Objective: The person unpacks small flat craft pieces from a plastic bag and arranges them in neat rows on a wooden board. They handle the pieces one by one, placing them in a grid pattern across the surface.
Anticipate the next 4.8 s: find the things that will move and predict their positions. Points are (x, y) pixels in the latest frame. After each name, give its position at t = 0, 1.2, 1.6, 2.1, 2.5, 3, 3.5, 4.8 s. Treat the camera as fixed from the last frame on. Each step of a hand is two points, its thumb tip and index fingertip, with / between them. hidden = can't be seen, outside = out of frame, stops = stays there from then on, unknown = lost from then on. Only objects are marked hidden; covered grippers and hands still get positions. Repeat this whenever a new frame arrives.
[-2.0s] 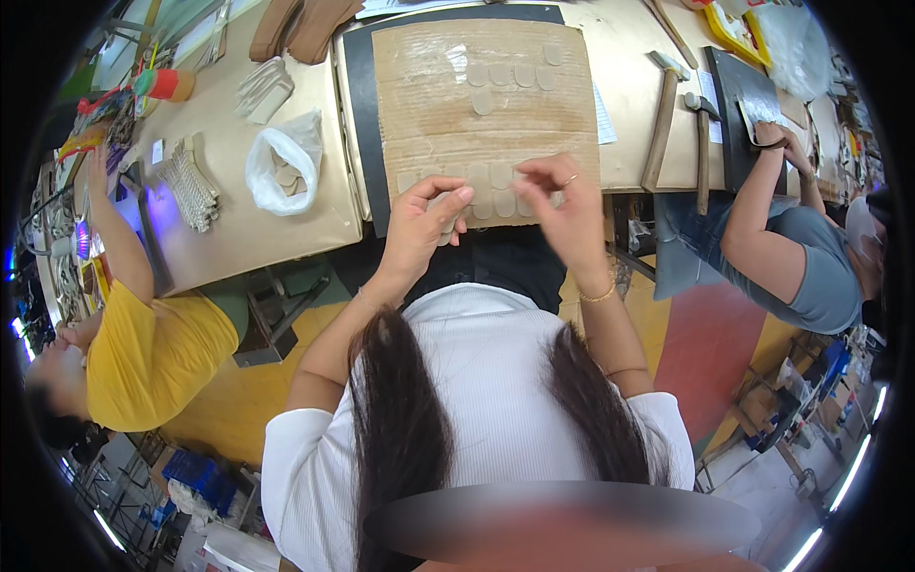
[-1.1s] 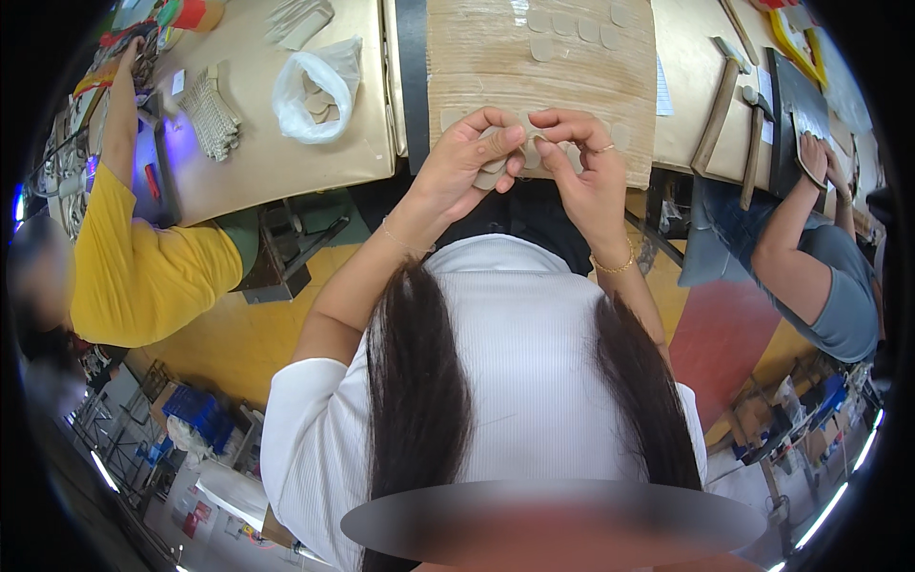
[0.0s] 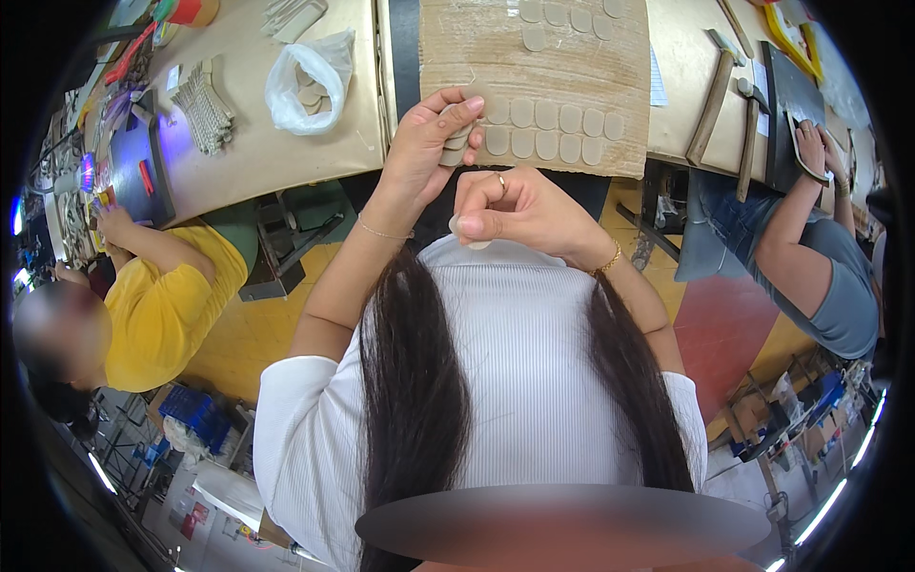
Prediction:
stack of beige oval pieces: (455, 143) (448, 141) (450, 136) (444, 136) (446, 135) (470, 146) (473, 148) (497, 166)
beige oval piece: (463, 227) hidden (613, 153) stops
beige oval piece: hidden hidden hidden hidden hidden hidden (649, 108) (633, 133)
left hand: (476, 99)/(477, 97) (466, 96)/(467, 97) (467, 91)/(469, 94) (460, 90)/(460, 93) (462, 92)/(461, 94) (493, 111)/(495, 111) (506, 121)/(511, 114) (530, 150)/(534, 126)
right hand: (460, 222)/(462, 240) (528, 149)/(539, 167) (607, 161)/(609, 152) (625, 152)/(626, 141) (616, 155)/(624, 144) (618, 154)/(626, 146) (643, 110)/(646, 106) (634, 127)/(647, 120)

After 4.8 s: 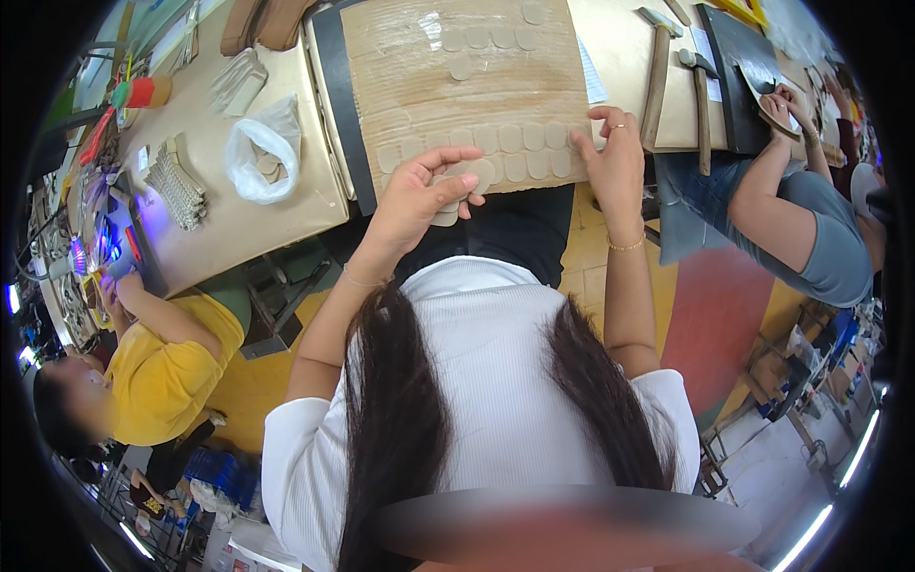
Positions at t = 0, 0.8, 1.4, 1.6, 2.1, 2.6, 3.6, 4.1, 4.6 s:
stack of beige oval pieces: (448, 200) (429, 197) (386, 180) (361, 163) hidden hidden (352, 165) (409, 193) (408, 189)
beige oval piece: hidden (457, 182) (581, 163) stops
beige oval piece: hidden hidden (414, 151) (392, 148) (372, 130) (381, 132) (380, 128) hidden hidden
left hand: (475, 179)/(477, 153) (462, 196)/(460, 165) (408, 151)/(407, 145) (385, 140)/(382, 132) (366, 126)/(362, 121) (377, 128)/(369, 117) (362, 115)/(368, 116) (399, 130)/(429, 122) (411, 151)/(424, 121)
right hand: (577, 129)/(589, 118) (470, 181)/(476, 176) (583, 159)/(584, 153) (589, 164)/(592, 160) (590, 163)/(596, 156) (585, 166)/(592, 156) (567, 149)/(580, 138) (424, 173)/(419, 150) (432, 144)/(434, 136)

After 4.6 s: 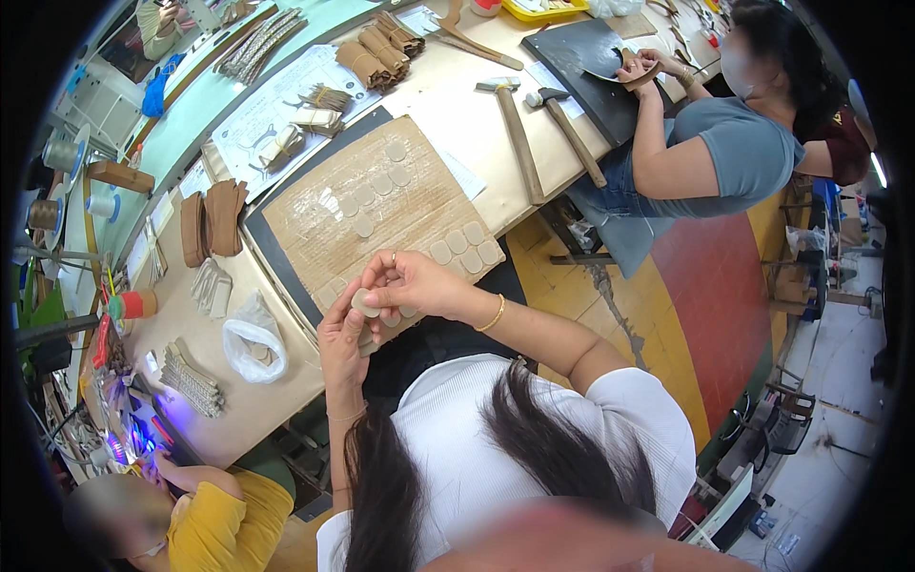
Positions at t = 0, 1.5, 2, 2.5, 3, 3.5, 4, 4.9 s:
stack of beige oval pieces: (366, 336) (304, 348) (330, 345) (338, 345) (343, 347) (344, 339) (348, 338) (340, 350)
beige oval piece: (365, 302) (344, 287) stops
beige oval piece: hidden (307, 328) (334, 299) (363, 272) (364, 270) hidden hidden (361, 275)
beige oval piece: hidden hidden hidden hidden hidden (349, 297) (351, 305) (383, 258)
left hand: (354, 308)/(357, 279) (301, 326)/(295, 319) (332, 315)/(319, 307) (332, 314)/(325, 306) (337, 314)/(332, 303) (338, 312)/(335, 292) (351, 314)/(344, 290) (339, 317)/(331, 304)
right hand: (366, 297)/(366, 290) (349, 271)/(350, 263) (342, 279)/(340, 272) (364, 261)/(366, 260) (364, 261)/(362, 253) (351, 310)/(341, 298) (360, 307)/(356, 298) (386, 251)/(383, 245)

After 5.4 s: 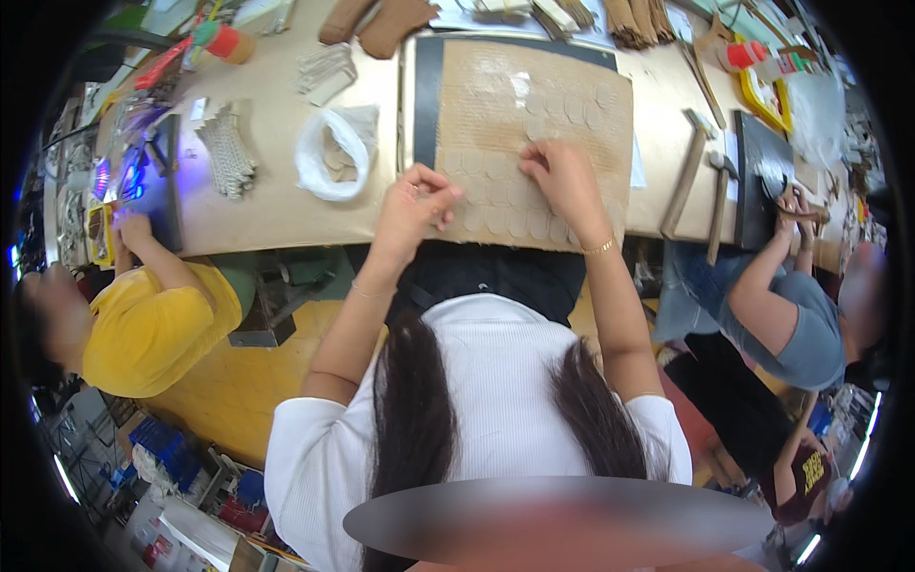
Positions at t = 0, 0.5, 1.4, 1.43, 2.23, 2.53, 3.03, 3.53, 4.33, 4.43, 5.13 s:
stack of beige oval pieces: hidden hidden (446, 209) (445, 209) (451, 221) (441, 221) (444, 226) (447, 217) (451, 217) (456, 217) (480, 219)
beige oval piece: hidden hidden hidden hidden hidden (470, 202) (480, 209) (560, 179) stops
beige oval piece: hidden hidden hidden hidden hidden hidden hidden hidden (482, 193) (488, 193) (586, 180)
left hand: (459, 194)/(446, 188) (466, 176)/(462, 173) (449, 187)/(461, 172) (449, 185)/(461, 170) (465, 187)/(476, 184) (453, 178)/(471, 193) (461, 188)/(468, 198) (463, 186)/(462, 189) (472, 186)/(474, 185) (477, 187)/(479, 184) (488, 204)/(502, 187)
right hand: (529, 166)/(531, 161) (524, 167)/(521, 154) (550, 174)/(551, 163) (547, 176)/(549, 165) (489, 190)/(487, 172) (492, 212)/(481, 198) (492, 205)/(491, 195) (564, 174)/(565, 163) (562, 174)/(567, 165) (555, 176)/(557, 165) (589, 178)/(591, 172)

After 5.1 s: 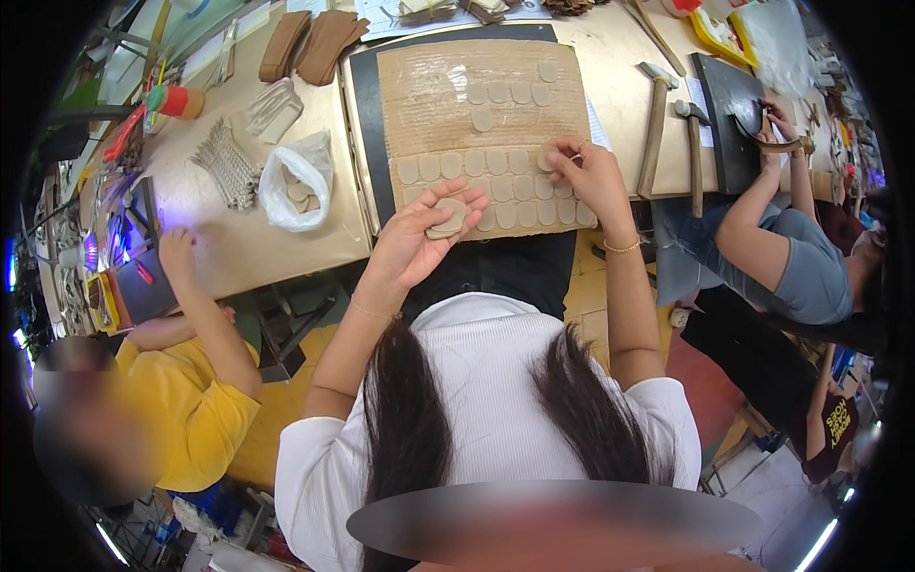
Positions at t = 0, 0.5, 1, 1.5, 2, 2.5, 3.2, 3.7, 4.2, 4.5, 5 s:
stack of beige oval pieces: (445, 220) (438, 223) (443, 220) (438, 238) (442, 246) (446, 243) (434, 231) (431, 228) (435, 218) (446, 224) (448, 227)
beige oval piece: hidden hidden hidden (466, 216) (462, 225) (467, 217) (531, 183) (559, 159) stops
beige oval piece: hidden hidden hidden hidden hidden hidden hidden (449, 197) (514, 179) (545, 172) (577, 162)
left hand: (448, 205)/(461, 184) (449, 203)/(449, 192) (452, 200)/(452, 179) (456, 211)/(463, 208) (450, 215)/(471, 205) (451, 211)/(477, 192) (456, 205)/(446, 203) (449, 203)/(452, 194) (465, 207)/(462, 191) (453, 204)/(459, 183) (462, 208)/(456, 189)
right hand: (550, 155)/(551, 149) (544, 159)/(550, 152) (526, 169)/(533, 155) (477, 216)/(479, 201) (474, 225)/(472, 211) (474, 221)/(476, 201) (533, 182)/(537, 177) (563, 154)/(568, 149) (509, 187)/(513, 165) (548, 166)/(550, 162) (582, 158)/(588, 150)

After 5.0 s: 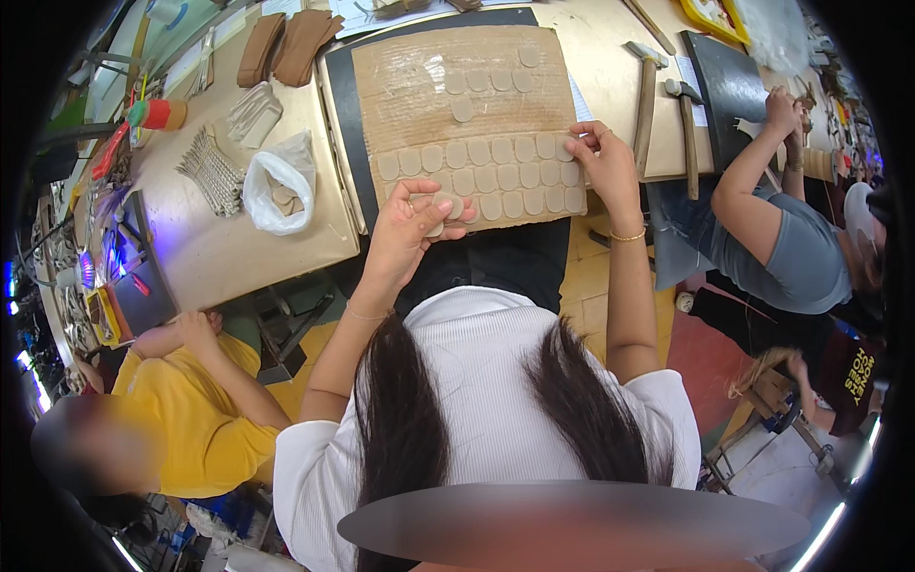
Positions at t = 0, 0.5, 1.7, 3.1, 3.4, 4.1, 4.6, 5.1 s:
beige oval piece: (565, 147) (563, 147) (505, 154) (505, 154) (505, 154) (505, 154) (505, 154) hidden
beige oval piece: (449, 206) (447, 206) (378, 146) hidden hidden (379, 140) (379, 140) hidden
beige oval piece: hidden hidden hidden hidden (378, 143) (418, 192) (411, 168) (425, 133)
beige oval piece: hidden hidden hidden hidden (400, 152) (436, 198) (456, 160) (448, 127)
left hand: (446, 201)/(440, 182) (452, 205)/(443, 181) (376, 139)/(373, 133) (319, 113)/(372, 88) (345, 134)/(387, 108) (419, 196)/(429, 172) (411, 163)/(410, 152) (420, 120)/(416, 115)
right hand: (571, 142)/(576, 134) (572, 142)/(569, 132) (413, 125)/(418, 116) (376, 163)/(372, 141) (396, 150)/(400, 136) (432, 197)/(421, 178) (458, 154)/(460, 150) (454, 117)/(453, 109)

